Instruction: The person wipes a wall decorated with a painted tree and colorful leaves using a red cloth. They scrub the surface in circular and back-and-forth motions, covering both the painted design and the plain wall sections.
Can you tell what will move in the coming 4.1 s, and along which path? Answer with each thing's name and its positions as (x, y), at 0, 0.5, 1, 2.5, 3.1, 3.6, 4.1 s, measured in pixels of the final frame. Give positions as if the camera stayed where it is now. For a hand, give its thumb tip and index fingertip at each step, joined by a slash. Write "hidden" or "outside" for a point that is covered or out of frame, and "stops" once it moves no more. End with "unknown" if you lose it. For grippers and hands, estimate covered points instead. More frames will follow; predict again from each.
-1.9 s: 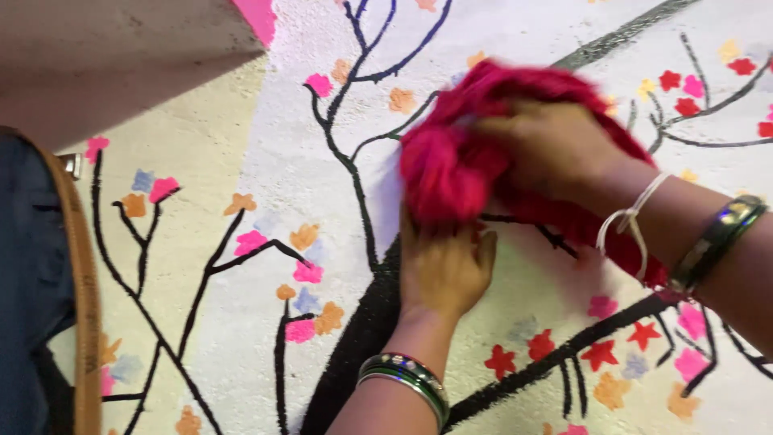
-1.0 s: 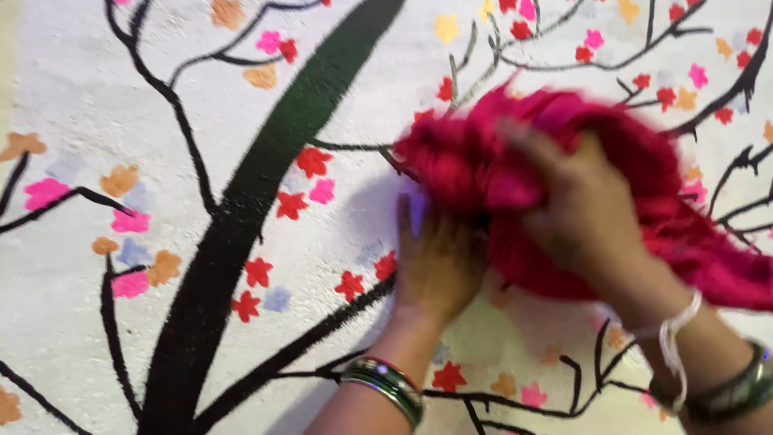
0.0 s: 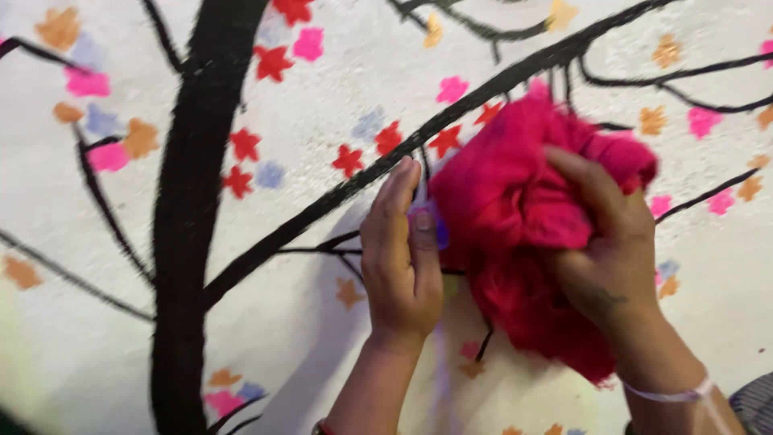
red cloth: (537, 217) (432, 429) outside (515, 288) (693, 263) (689, 263) (681, 248)
left hand: (423, 215)/(412, 165) (361, 338)/(370, 297) outside/(298, 390) (392, 426)/(413, 403) (628, 371)/(668, 325) (687, 366)/(729, 330) (701, 385)/(743, 348)
right hand: (527, 220)/(543, 162) (406, 378)/(367, 311) outside (509, 284)/(565, 239) (674, 272)/(754, 216) (671, 287)/(722, 245) (675, 299)/(726, 243)

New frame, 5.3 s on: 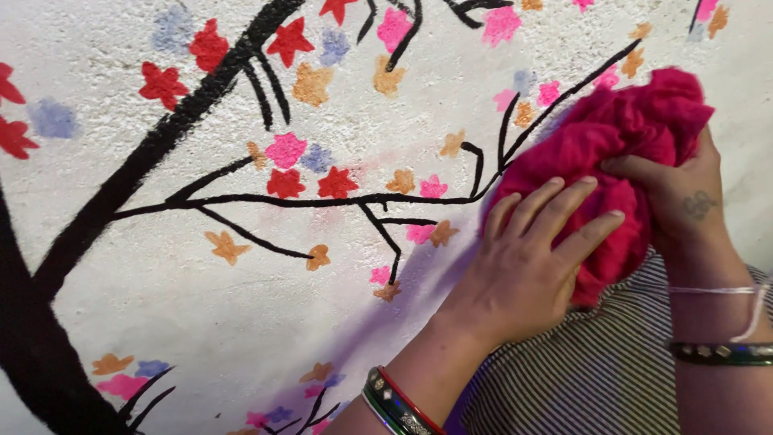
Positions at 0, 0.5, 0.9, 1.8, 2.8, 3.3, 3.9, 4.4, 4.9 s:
red cloth: (604, 169) (519, 232) (389, 192) (119, 313) (77, 360) (398, 365) (584, 334) (570, 168) (584, 95)
left hand: (575, 265)/(618, 213) (525, 241)/(442, 136) (339, 198)/(316, 131) outside/(159, 417) (175, 425)/(210, 399) (340, 309)/(378, 293) (536, 247)/(584, 223) (565, 272)/(618, 226) (606, 250)/(642, 168)
right hand: (605, 169)/(629, 112) (509, 175)/(493, 123) (375, 173)/(400, 86) (163, 354)/(130, 313) (92, 312)/(12, 245) (337, 250)/(301, 196) (524, 246)/(507, 228) (555, 219)/(554, 193) (588, 152)/(627, 56)

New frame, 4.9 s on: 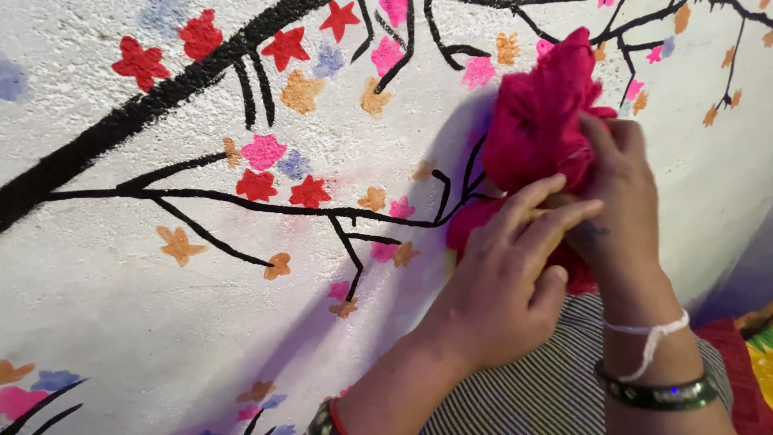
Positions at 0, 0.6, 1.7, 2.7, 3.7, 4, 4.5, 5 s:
red cloth: (541, 145) (566, 167) (390, 236) outside outside hidden outside outside
left hand: (555, 278)/(588, 211) (558, 278)/(596, 210) (541, 269)/(624, 205) (45, 273)/(32, 150) unknown
right hand: (541, 193)/(577, 119) (577, 186)/(609, 114) (459, 160)/(452, 124) outside outside unknown

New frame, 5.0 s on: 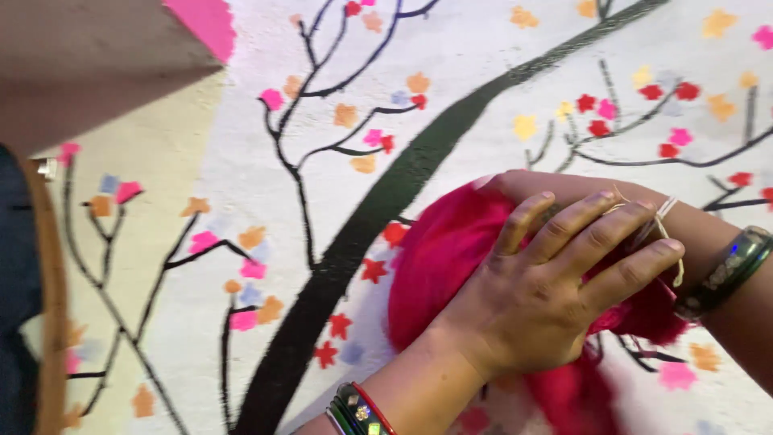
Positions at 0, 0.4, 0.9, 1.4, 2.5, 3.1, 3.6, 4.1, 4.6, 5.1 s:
red cloth: (453, 260) (613, 129) (772, 330) outside outside outside outside outside outside outside
left hand: (593, 280)/(674, 246) (728, 296)/outside outside outside outside outside outside outside outside outside
right hand: (514, 190)/(489, 158) (658, 123)/(669, 63) (714, 279)/(668, 236) outside outside outside outside outside outside outside

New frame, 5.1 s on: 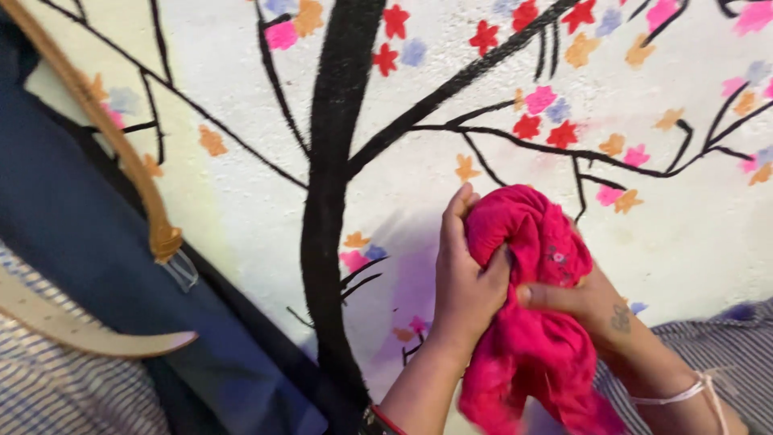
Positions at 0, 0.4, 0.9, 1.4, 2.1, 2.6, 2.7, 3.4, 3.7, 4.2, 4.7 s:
red cloth: (531, 284) (636, 194) (696, 168) outside outside outside outside (654, 8) outside outside outside
left hand: (506, 243)/(468, 188) (616, 230)/(595, 169) outside outside outside outside outside outside outside outside outside
right hand: (523, 295)/(521, 221) (639, 213)/(684, 148) (723, 206)/(762, 144) outside outside outside outside (640, 28)/outside outside outside outside

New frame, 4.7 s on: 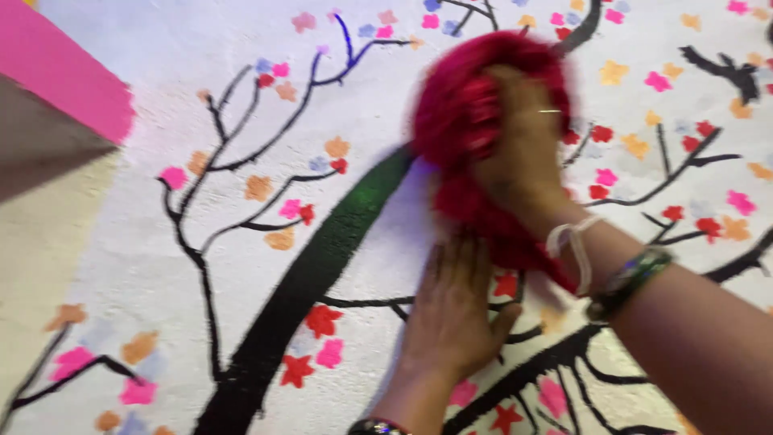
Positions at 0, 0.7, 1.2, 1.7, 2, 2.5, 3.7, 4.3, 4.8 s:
red cloth: (477, 133) (406, 195) (485, 175) (415, 204) (311, 249) (107, 427) outside outside outside
left hand: (519, 308)/(482, 244) (516, 313)/(487, 262) (513, 307)/(480, 252) (502, 353)/(491, 296) outside/(435, 361) outside outside outside outside
right hand: (479, 145)/(492, 71) (422, 207)/(387, 169) (482, 167)/(493, 97) (416, 183)/(412, 118) (335, 213)/(312, 150) (153, 397)/(96, 326) outside outside outside

